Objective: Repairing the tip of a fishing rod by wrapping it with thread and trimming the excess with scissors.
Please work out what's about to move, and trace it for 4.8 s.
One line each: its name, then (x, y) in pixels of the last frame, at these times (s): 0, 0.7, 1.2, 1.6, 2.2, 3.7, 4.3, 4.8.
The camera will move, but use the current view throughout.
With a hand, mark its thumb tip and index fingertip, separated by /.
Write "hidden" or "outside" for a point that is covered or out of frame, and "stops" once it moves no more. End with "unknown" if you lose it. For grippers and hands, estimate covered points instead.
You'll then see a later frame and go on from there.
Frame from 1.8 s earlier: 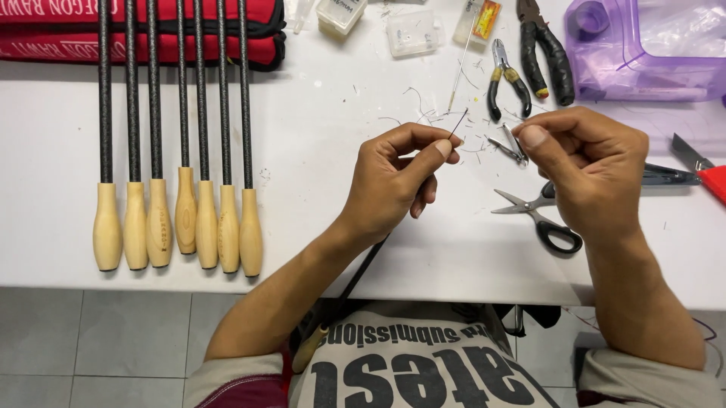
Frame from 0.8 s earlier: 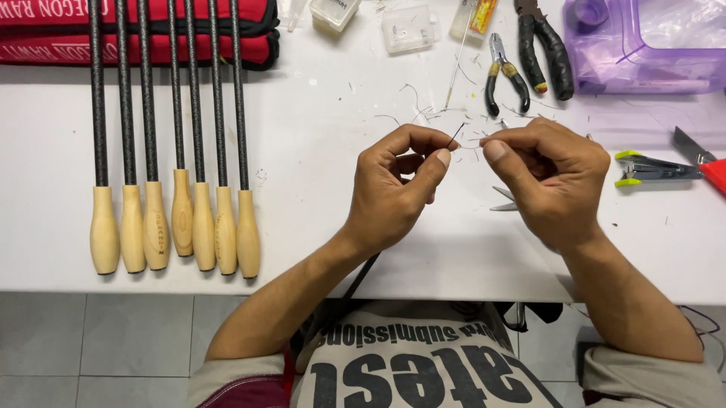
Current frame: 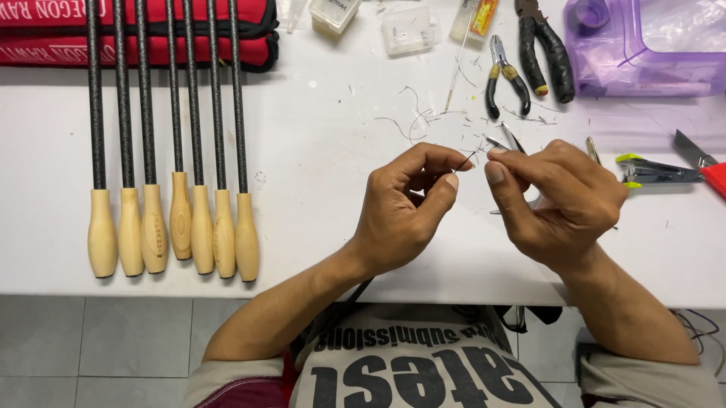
black fishing rod with wooden handle: (365, 283) (425, 210) (425, 209) (423, 206) (384, 266) (379, 276) (373, 283) (367, 288)
thin wrapping thread: (482, 154) (480, 158) (479, 156) (482, 153) (486, 156) (491, 163) (490, 165) (477, 169)
left hand: (453, 178)/(467, 171) (465, 179)/(465, 147) (463, 176)/(471, 152) (460, 178)/(471, 148) (459, 175)/(483, 156) (465, 182)/(483, 163) (483, 189)/(485, 171) (464, 171)/(468, 177)
right hand: (494, 158)/(498, 156) (486, 165)/(487, 165) (489, 162)/(489, 165) (486, 166)/(495, 155) (500, 171)/(482, 155) (499, 164)/(503, 161) (494, 166)/(498, 162) (484, 171)/(489, 171)

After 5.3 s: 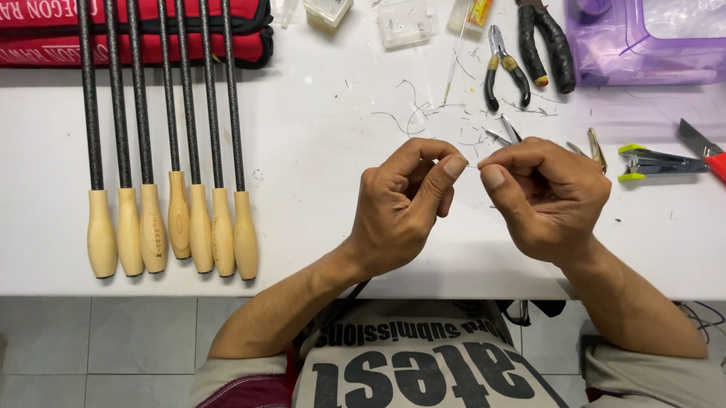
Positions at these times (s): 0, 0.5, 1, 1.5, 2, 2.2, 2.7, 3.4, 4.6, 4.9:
thin wrapping thread: (473, 165) (473, 165) (468, 168) (468, 166) (469, 162) (469, 161) (467, 153) (476, 150) stops
left hand: (456, 164)/(459, 172) (457, 165)/(456, 172) (455, 163)/(452, 168) (456, 162)/(453, 166) (453, 181)/(449, 172) (451, 175)/(447, 173) (448, 165)/(447, 163) (445, 162)/(453, 159) (438, 160)/(459, 162) (436, 158)/(460, 164)
right hand: (490, 165)/(489, 171) (489, 164)/(491, 168) (482, 170)/(483, 177) (477, 168)/(479, 178) (482, 166)/(485, 171) (483, 166)/(486, 170) (488, 164)/(489, 167) (506, 155)/(506, 163) stops

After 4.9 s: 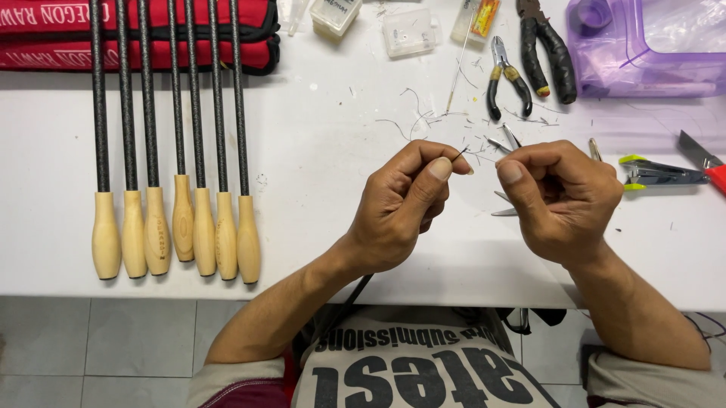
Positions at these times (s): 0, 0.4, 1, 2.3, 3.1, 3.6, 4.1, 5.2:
thin wrapping thread: (482, 158) (477, 158) (478, 159) (454, 165) (469, 170) hidden hidden hidden
gold nail clipper: (594, 152) (594, 152) (594, 152) hidden (508, 159) (490, 178) stops
left hand: (441, 166)/(464, 172) (447, 168)/(450, 168) (441, 165)/(461, 175) (442, 162)/(437, 167) (458, 181)/(457, 182) stops
right hand: (510, 161)/(512, 168) (506, 163)/(509, 170) (505, 163)/(508, 170) (574, 154)/(594, 144) (523, 172)/(555, 124) (501, 196)/(542, 157) (496, 201)/(544, 163) (496, 199)/(539, 164)

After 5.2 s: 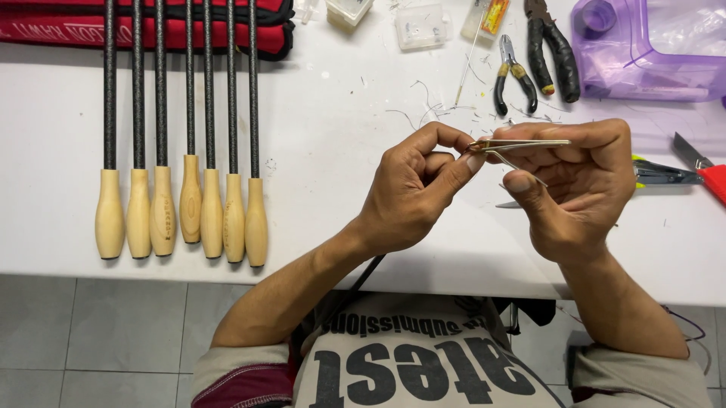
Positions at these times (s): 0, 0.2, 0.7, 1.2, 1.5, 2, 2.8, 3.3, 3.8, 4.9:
gold nail clipper: (517, 147) (516, 149) (514, 152) (525, 149) (519, 148) (516, 148) (525, 145) (521, 149) (518, 152) (606, 136)
right hand: (513, 177)/(555, 144) (512, 178)/(556, 147) (513, 179)/(557, 152) (516, 179)/(569, 150) (513, 179)/(562, 148) (508, 181)/(557, 145) (515, 175)/(568, 145) (518, 178)/(558, 147) (515, 180)/(558, 151) (552, 157)/(504, 103)

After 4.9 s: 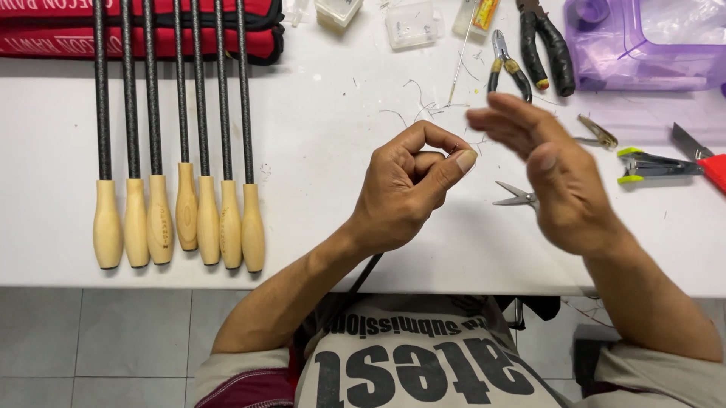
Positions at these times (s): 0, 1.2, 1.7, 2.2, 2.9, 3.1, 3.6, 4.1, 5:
black fishing rod with wooden handle: (373, 262) (371, 258) (374, 254) (378, 254) (379, 257) (379, 258) (383, 256) (385, 256) (363, 281)
thin wrapping thread: (480, 153) (472, 156) (475, 144) (481, 143) (484, 143) (483, 145) (482, 148) (483, 149) (478, 179)
left hand: (467, 160)/(463, 162) (463, 154)/(459, 155) (451, 150)/(436, 151) (452, 150)/(452, 149) (452, 142)/(472, 152) (458, 150)/(469, 147) (460, 153)/(461, 153) (463, 154)/(472, 157) (474, 165)/(480, 161)
right hand: (541, 155)/(494, 101) (489, 161)/(479, 170) (511, 152)/(508, 160) (518, 148)/(515, 157) (516, 151)/(513, 160) (515, 151)/(513, 160) (511, 153)/(509, 162) (509, 153)/(507, 161) (478, 194)/(484, 201)

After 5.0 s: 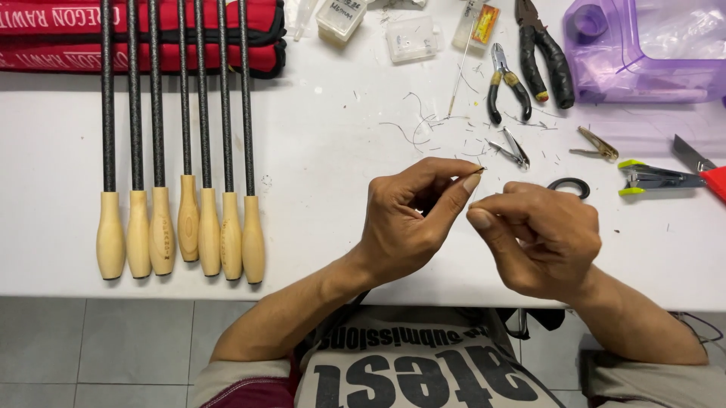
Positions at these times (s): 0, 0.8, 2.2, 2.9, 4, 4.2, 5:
black fishing rod with wooden handle: (361, 297) (370, 275) (372, 274) (370, 274) (376, 278) stops
thin wrapping thread: (475, 195) (481, 163) (488, 160) (490, 160) (490, 167) stops
left hand: (471, 181)/(477, 177) (447, 162)/(449, 161) (446, 165)/(462, 163) (451, 169)/(449, 166) (462, 179)/(459, 169) (461, 177)/(469, 176) (468, 184)/(476, 173)
right hand: (475, 210)/(481, 217) (502, 176)/(511, 178) (510, 169)/(524, 172) (512, 173)/(529, 173) (506, 176)/(524, 176) stops

